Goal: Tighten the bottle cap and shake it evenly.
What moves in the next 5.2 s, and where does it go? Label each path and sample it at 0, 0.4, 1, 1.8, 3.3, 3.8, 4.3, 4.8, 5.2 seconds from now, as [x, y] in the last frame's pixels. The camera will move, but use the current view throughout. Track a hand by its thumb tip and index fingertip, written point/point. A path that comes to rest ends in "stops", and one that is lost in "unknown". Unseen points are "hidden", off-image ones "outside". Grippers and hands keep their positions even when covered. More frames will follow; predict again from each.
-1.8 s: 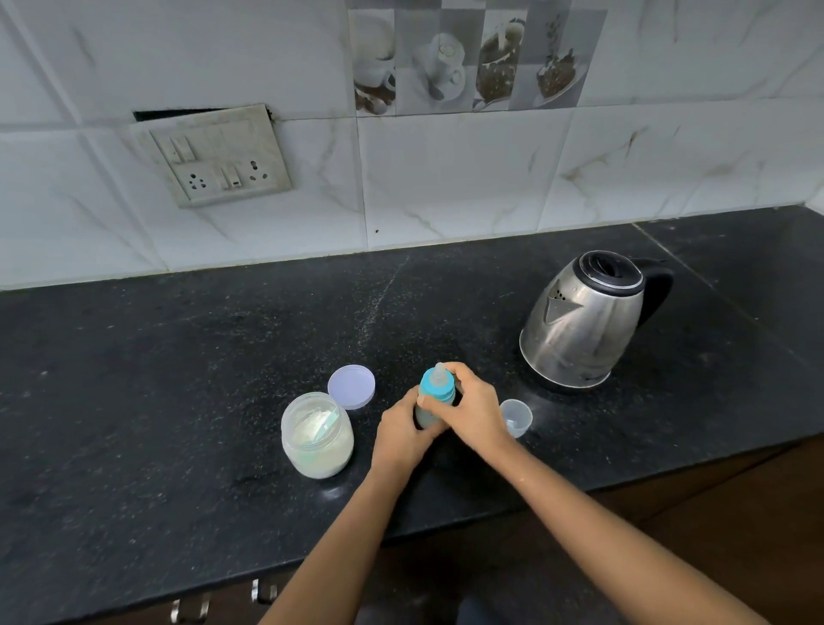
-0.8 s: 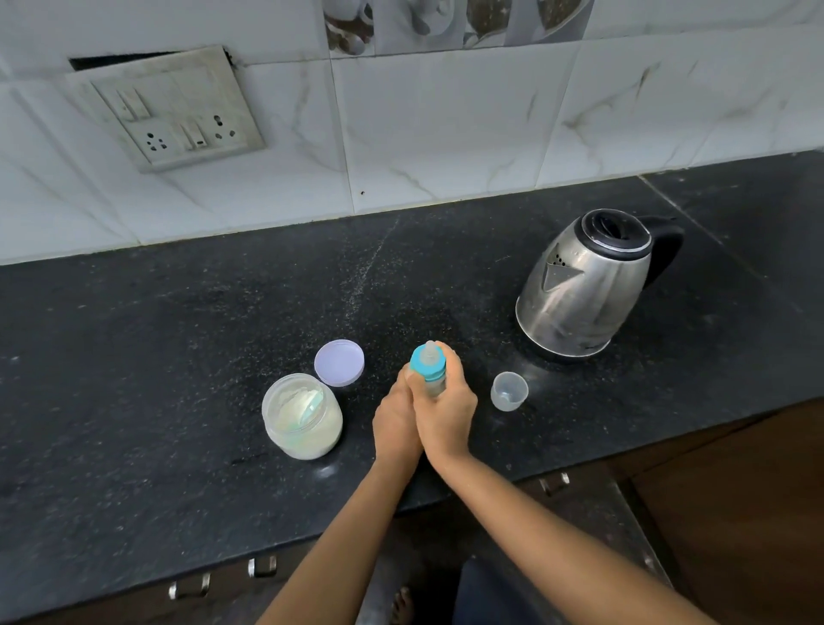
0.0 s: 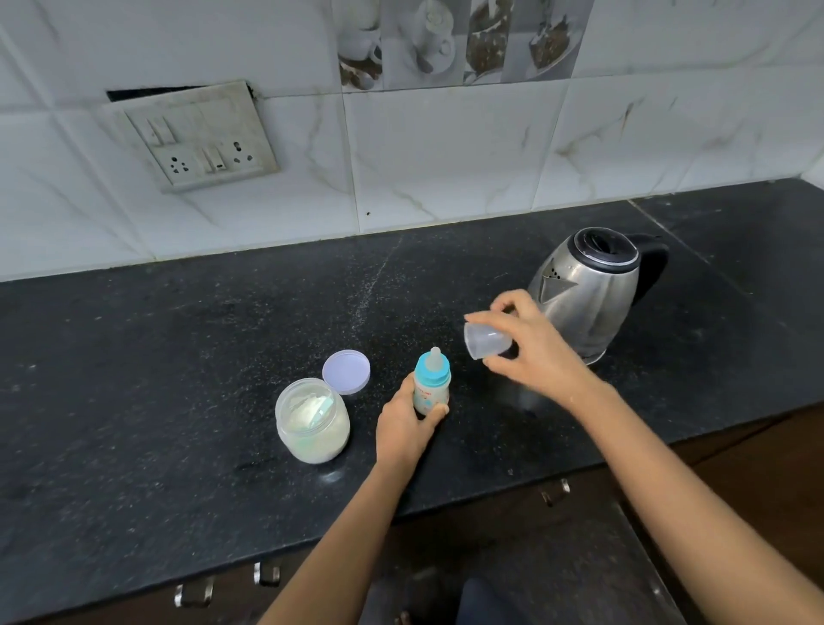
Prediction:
baby bottle with blue collar: [431, 388] [431, 392] [428, 393] [431, 387] [483, 332] [473, 339] [476, 334] [492, 332] [491, 334]
clear plastic bottle cap: [487, 339] [431, 364] [427, 359] [433, 357] [470, 282] [468, 297] [475, 288] [472, 283] [468, 279]
left hand: [443, 406]/[418, 368] [444, 406]/[422, 373] [444, 405]/[421, 378] [446, 406]/[425, 375] [416, 407]/[406, 376] [417, 404]/[395, 376] stops
right hand: [488, 359]/[470, 316] [444, 369]/[414, 358] [416, 379]/[433, 353] [411, 383]/[445, 359] [480, 282]/[447, 294] [477, 297]/[450, 305] [486, 292]/[454, 298] [487, 288]/[445, 293] [481, 293]/[441, 297]

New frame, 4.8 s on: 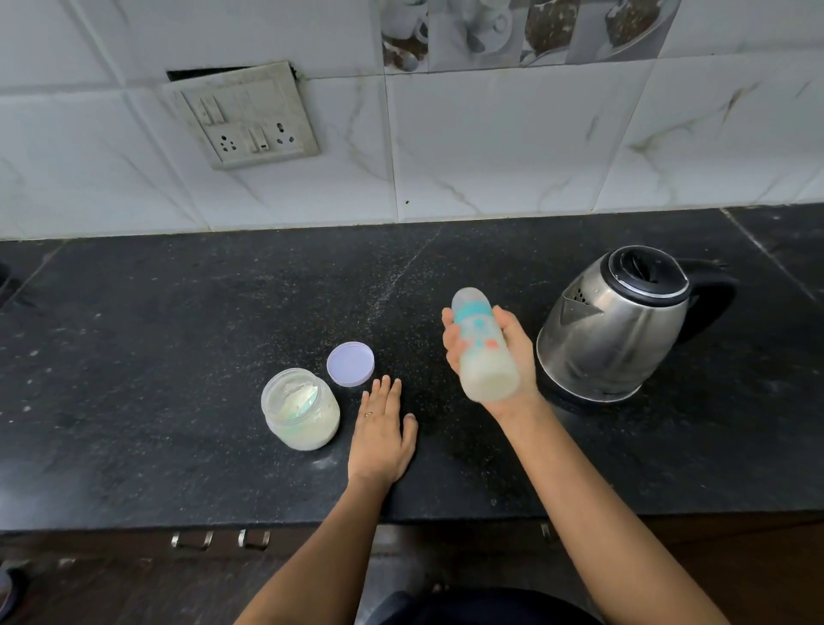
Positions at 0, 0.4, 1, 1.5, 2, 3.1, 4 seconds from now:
baby bottle with blue collar: [484, 354] [483, 357] [469, 370] [475, 361] [477, 371] [484, 378] [469, 368]
clear plastic bottle cap: [470, 298] [466, 293] [452, 303] [460, 307] [475, 332] [471, 315] [471, 327]
right hand: [481, 306]/[444, 303] [474, 311]/[438, 307] [458, 314]/[429, 314] [475, 316]/[438, 320] [491, 332]/[454, 330] [475, 325]/[453, 324] [484, 325]/[452, 324]

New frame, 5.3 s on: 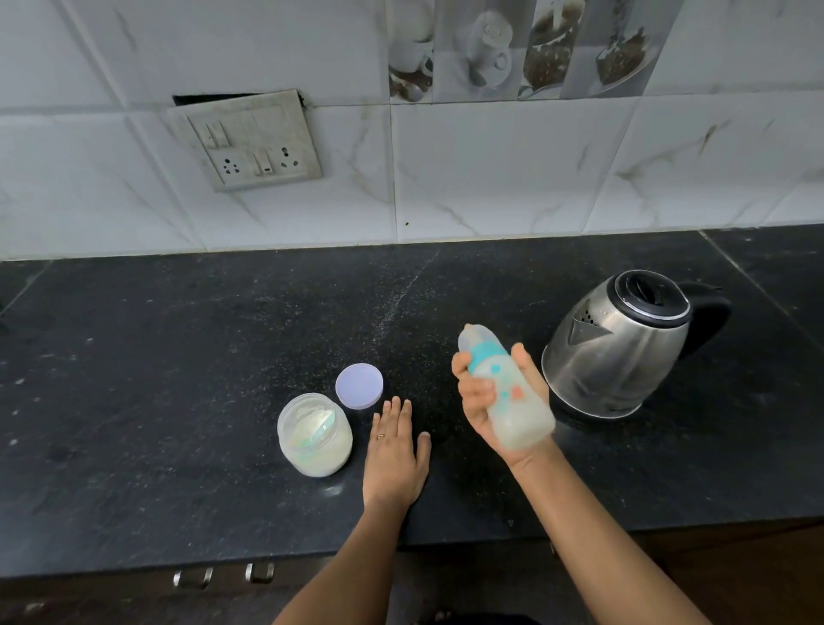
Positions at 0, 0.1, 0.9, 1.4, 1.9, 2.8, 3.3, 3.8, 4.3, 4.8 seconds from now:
baby bottle with blue collar: [510, 396] [500, 398] [506, 384] [497, 396] [489, 388] [495, 399] [504, 391] [499, 387] [506, 404] [504, 399]
clear plastic bottle cap: [475, 338] [483, 339] [493, 323] [480, 327] [480, 322] [485, 335] [484, 330] [490, 346] [482, 341] [484, 333]
right hand: [497, 346]/[458, 354] [498, 346]/[461, 348] [507, 337]/[462, 332] [503, 354]/[456, 344] [506, 352]/[462, 334] [488, 364]/[463, 344] [495, 348]/[465, 347] [511, 353]/[473, 348] [494, 353]/[456, 354] [494, 365]/[476, 341]

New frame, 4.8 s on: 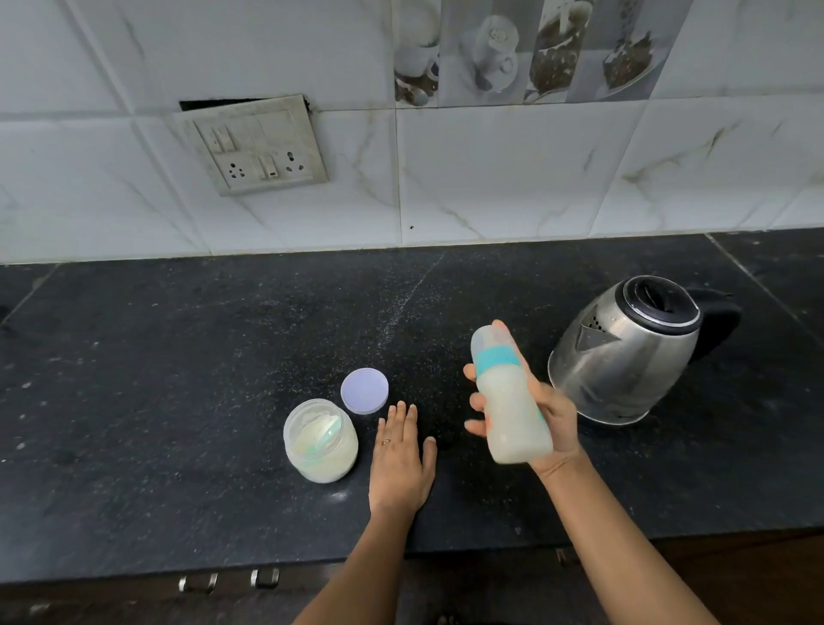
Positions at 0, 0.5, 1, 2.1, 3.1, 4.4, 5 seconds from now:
baby bottle with blue collar: [511, 406] [519, 405] [527, 382] [517, 426] [530, 402] [515, 379] [501, 391]
clear plastic bottle cap: [491, 339] [501, 338] [513, 329] [510, 353] [514, 330] [504, 326] [495, 343]
right hand: [502, 372]/[483, 347] [525, 371]/[480, 345] [536, 347]/[490, 337] [504, 361]/[473, 353] [512, 359]/[479, 349] [535, 342]/[480, 335] [519, 359]/[473, 353]

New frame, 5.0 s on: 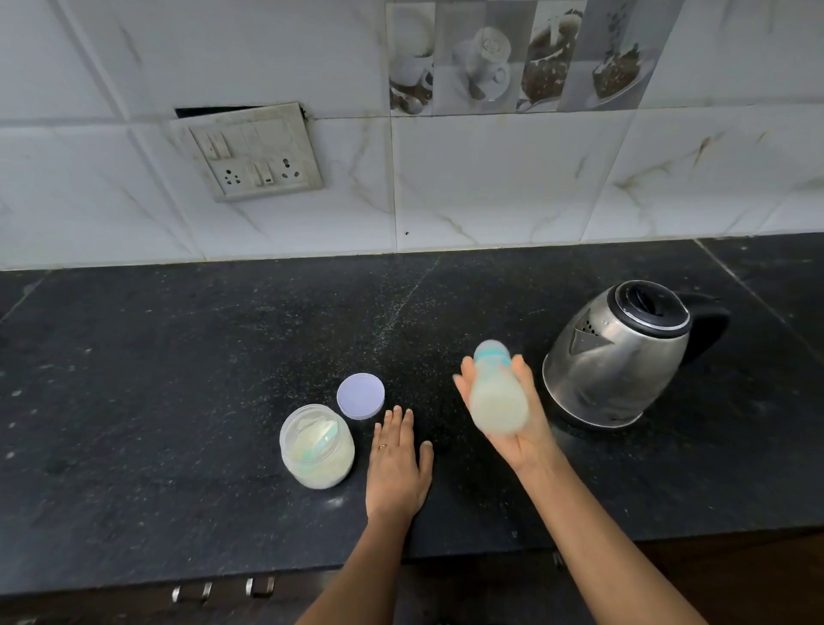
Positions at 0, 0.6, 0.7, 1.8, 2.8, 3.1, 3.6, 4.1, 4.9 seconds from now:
baby bottle with blue collar: [497, 394] [476, 398] [495, 406] [502, 399] [503, 378] [499, 391] [491, 417] [498, 393] [479, 388]
clear plastic bottle cap: [491, 347] [476, 356] [470, 344] [479, 344] [492, 313] [488, 328] [473, 346] [488, 337] [483, 342]
right hand: [514, 363]/[469, 357] [498, 373]/[460, 361] [483, 361]/[445, 367] [496, 353]/[454, 356] [509, 346]/[478, 317] [509, 351]/[467, 336] [489, 366]/[454, 354] [505, 356]/[473, 335] [484, 347]/[467, 342]

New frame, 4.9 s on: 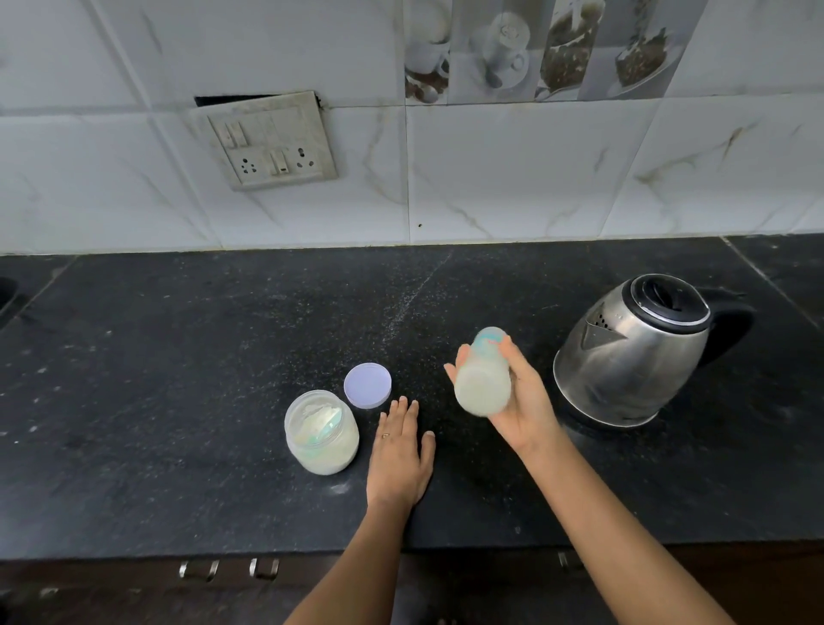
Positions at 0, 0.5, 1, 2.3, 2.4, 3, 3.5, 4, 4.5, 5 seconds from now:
baby bottle with blue collar: [484, 379] [468, 385] [490, 406] [496, 378] [499, 405] [518, 412] [500, 407] [504, 363] [490, 368] [490, 375]
clear plastic bottle cap: [491, 332] [479, 335] [488, 338] [497, 324] [485, 334] [501, 340] [475, 335] [499, 319] [496, 310] [483, 297]
right hand: [491, 337]/[474, 333] [470, 355]/[463, 333] [488, 363]/[470, 333] [515, 342]/[475, 332] [501, 353]/[469, 337] [503, 365]/[478, 331] [497, 366]/[464, 335] [512, 327]/[488, 322] [499, 333]/[477, 316] [492, 336]/[466, 303]

